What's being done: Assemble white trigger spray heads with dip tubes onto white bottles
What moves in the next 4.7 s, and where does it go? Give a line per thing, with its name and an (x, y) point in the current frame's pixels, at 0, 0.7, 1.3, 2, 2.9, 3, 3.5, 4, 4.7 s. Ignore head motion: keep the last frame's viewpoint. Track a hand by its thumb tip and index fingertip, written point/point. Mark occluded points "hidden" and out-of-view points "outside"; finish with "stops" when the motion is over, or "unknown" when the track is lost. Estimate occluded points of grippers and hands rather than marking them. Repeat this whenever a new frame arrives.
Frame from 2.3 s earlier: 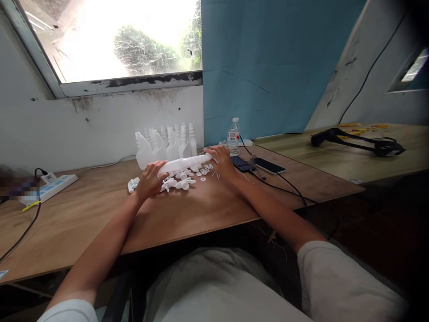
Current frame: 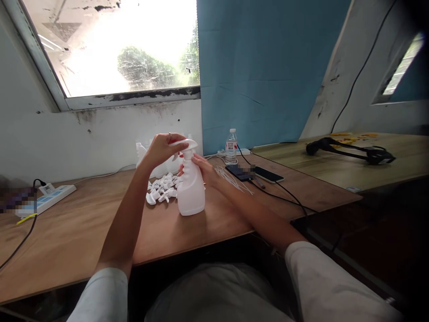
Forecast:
right hand: (194, 157)/(186, 158) (190, 160)/(189, 166) (195, 155)/(186, 165) stops

